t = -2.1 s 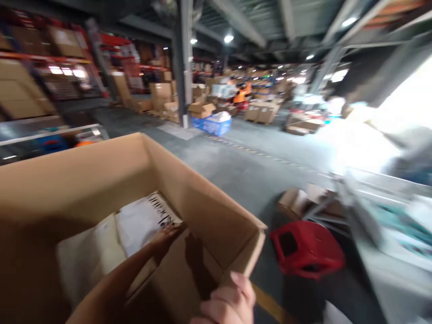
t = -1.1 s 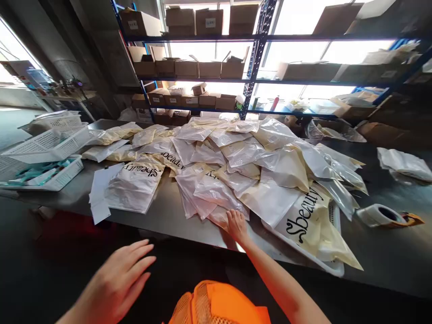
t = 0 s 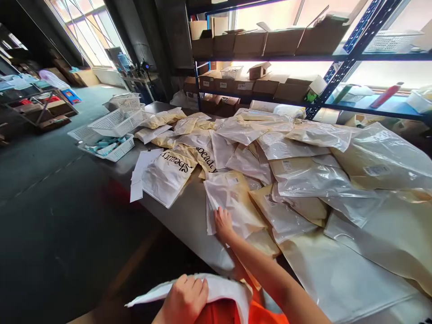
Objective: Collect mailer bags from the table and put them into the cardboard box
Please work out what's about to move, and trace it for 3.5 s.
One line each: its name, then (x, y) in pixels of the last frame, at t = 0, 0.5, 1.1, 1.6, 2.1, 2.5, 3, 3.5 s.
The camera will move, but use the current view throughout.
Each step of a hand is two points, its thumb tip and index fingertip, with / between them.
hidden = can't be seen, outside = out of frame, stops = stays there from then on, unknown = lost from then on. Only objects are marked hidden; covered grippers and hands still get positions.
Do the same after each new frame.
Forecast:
stack of white and cream mailer bags: (199, 290) (213, 267) (190, 272) (215, 263) (215, 252) (212, 241) (212, 241) (202, 245)
white and cream mailer bag: hidden (225, 209) (236, 222) (247, 235) (257, 230) (257, 230) (257, 230) hidden
white and cream mailer bag: (283, 216) (283, 216) (283, 216) (283, 216) (283, 212) (281, 213) (273, 209) (230, 229)
left hand: (200, 290)/(206, 284) (205, 269)/(201, 277) (180, 272)/(186, 275) (212, 267)/(205, 273) (219, 257)/(220, 261) (221, 251)/(227, 256) (214, 248)/(223, 249) (211, 248)/(223, 248)
right hand: (219, 219)/(214, 212) (212, 251)/(217, 256) unknown

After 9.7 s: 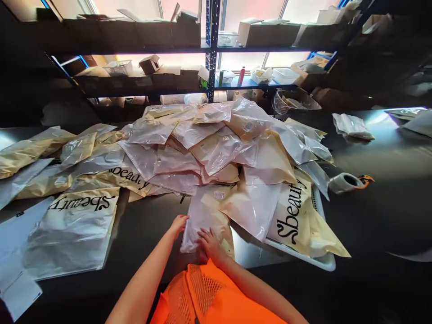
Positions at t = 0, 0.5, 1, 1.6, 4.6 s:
white and cream mailer bag: (208, 221) (207, 214) (182, 221) (148, 231) hidden
white and cream mailer bag: (217, 149) (217, 149) (219, 152) (184, 206) hidden
right hand: (201, 244)/(198, 243) (225, 229)/(222, 227) (218, 169)/(213, 165) (199, 215)/(195, 208) unknown

